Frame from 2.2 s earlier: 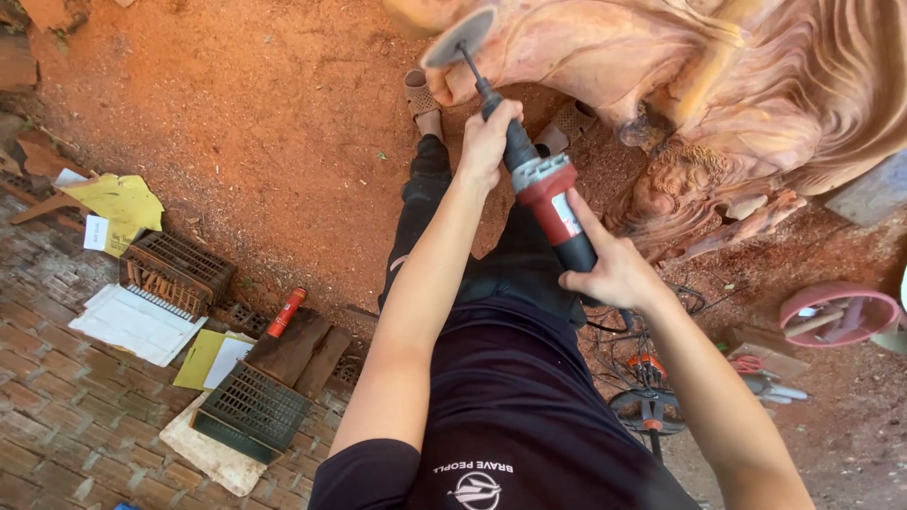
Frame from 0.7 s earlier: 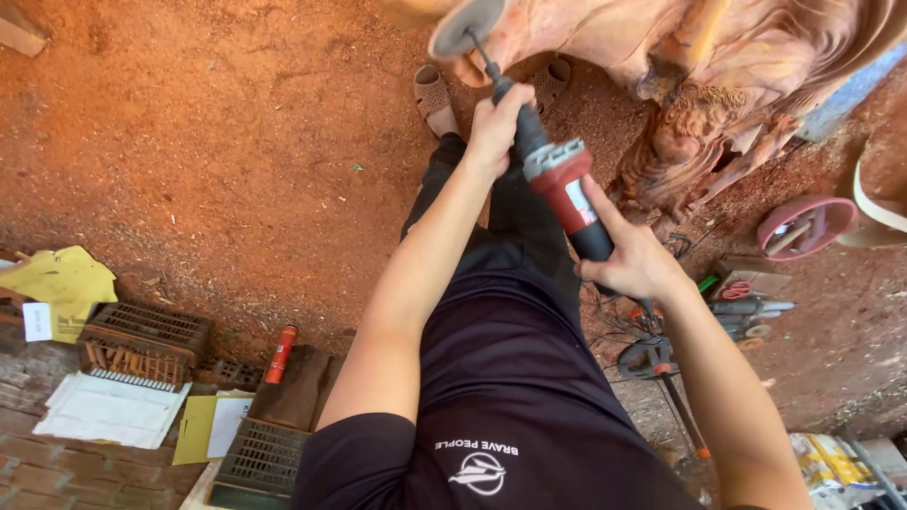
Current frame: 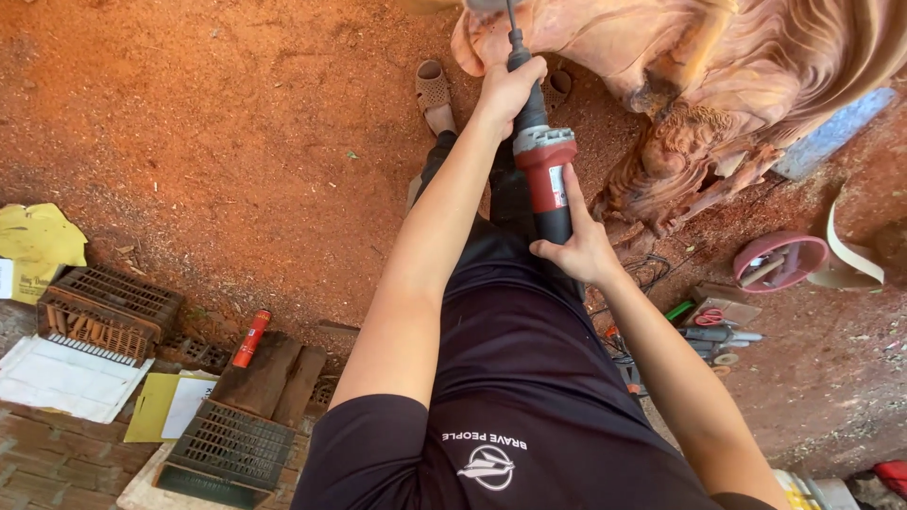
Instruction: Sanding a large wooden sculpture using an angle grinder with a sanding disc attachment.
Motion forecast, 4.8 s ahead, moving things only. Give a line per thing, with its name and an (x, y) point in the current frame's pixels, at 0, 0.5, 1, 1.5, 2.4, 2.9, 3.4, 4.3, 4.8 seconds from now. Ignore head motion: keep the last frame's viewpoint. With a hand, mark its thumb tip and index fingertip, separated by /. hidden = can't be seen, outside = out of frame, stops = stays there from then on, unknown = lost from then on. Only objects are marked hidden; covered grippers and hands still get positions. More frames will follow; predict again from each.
red and black grinder with sanding disc: (544, 150) (547, 154) (562, 181) (557, 172) (540, 196) (576, 212) (621, 105) (665, 43) (675, 35)
left hand: (544, 71)/(537, 73) (538, 80)/(530, 84) (541, 96)/(537, 107) (541, 94)/(538, 107) (541, 118)/(537, 118) (557, 135)/(553, 128) (647, 35)/(626, 52) outside/(687, 9) outside
right hand: (536, 245)/(570, 163) (550, 252)/(570, 164) (576, 284)/(586, 197) (567, 279)/(584, 191) (531, 288)/(554, 213) (607, 303)/(604, 215) (605, 207)/(648, 126) (619, 102)/(674, 84) (627, 113)/(670, 91)

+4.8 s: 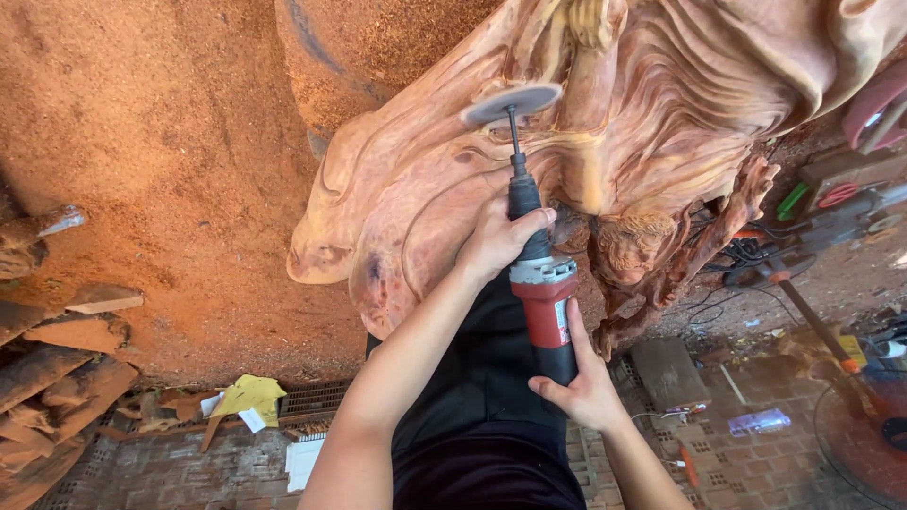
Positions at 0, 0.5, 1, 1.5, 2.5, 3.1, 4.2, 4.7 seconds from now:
red and black grinder with sanding disc: (544, 280) (535, 281) (528, 284) (529, 287) (549, 265) (527, 271) stops
left hand: (551, 212)/(544, 221) (532, 215)/(525, 182) (523, 216)/(521, 189) (525, 220)/(520, 201) (564, 200)/(554, 182) (543, 211)/(538, 204) (520, 217)/(520, 211) (517, 214)/(517, 209)
right hand: (535, 380)/(576, 299) (536, 383)/(565, 298) (535, 385)/(560, 302) (539, 388)/(562, 304) (544, 357)/(574, 278) (508, 357)/(547, 286) (524, 362)/(542, 284) (528, 363)/(544, 283)

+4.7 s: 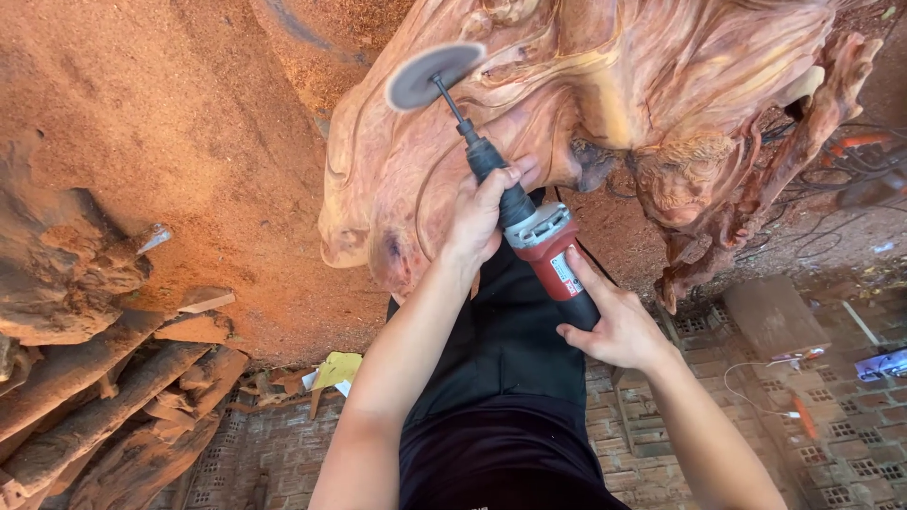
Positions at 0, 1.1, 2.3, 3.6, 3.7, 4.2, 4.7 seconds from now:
red and black grinder with sanding disc: (541, 234) (533, 241) (535, 241) (453, 276) (438, 291) (540, 255) (520, 248)
left hand: (523, 171)/(525, 166) (507, 178)/(507, 174) (509, 161)/(503, 178) (404, 252)/(425, 227) (401, 267)/(417, 236) (526, 172)/(510, 199) (490, 168)/(481, 192)
right hand: (558, 332)/(567, 243) (557, 341)/(560, 251) (562, 359)/(583, 258) (509, 386)/(496, 283) (507, 399)/(483, 294) (571, 368)/(584, 268) (568, 357)/(569, 258)

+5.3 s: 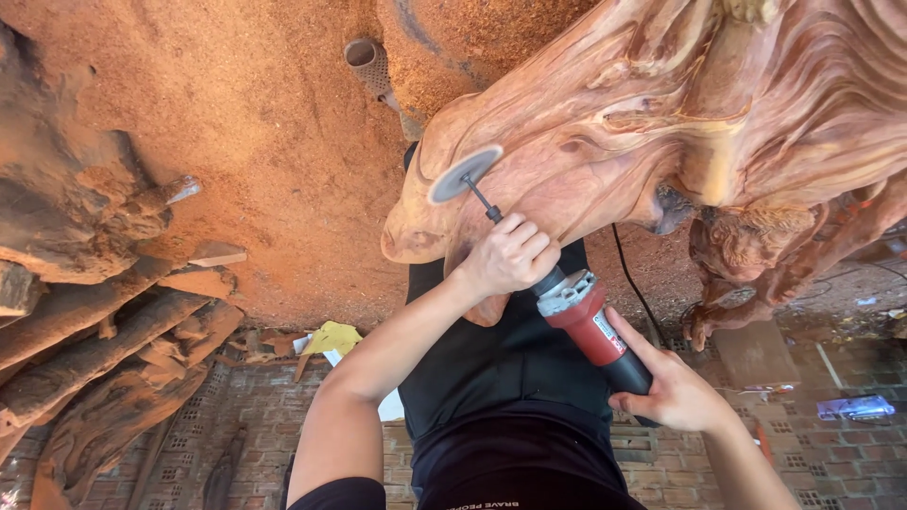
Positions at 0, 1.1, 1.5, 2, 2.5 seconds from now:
red and black grinder with sanding disc: (571, 302) (613, 274) (633, 263) (646, 264) (559, 300)
left hand: (552, 232)/(544, 250) (593, 206)/(583, 225) (630, 191)/(619, 208) (635, 197)/(625, 214) (515, 252)/(515, 266)
right hand: (613, 400)/(607, 307) (647, 380)/(651, 285) (655, 372)/(666, 278) (676, 368)/(684, 271) (621, 396)/(607, 297)

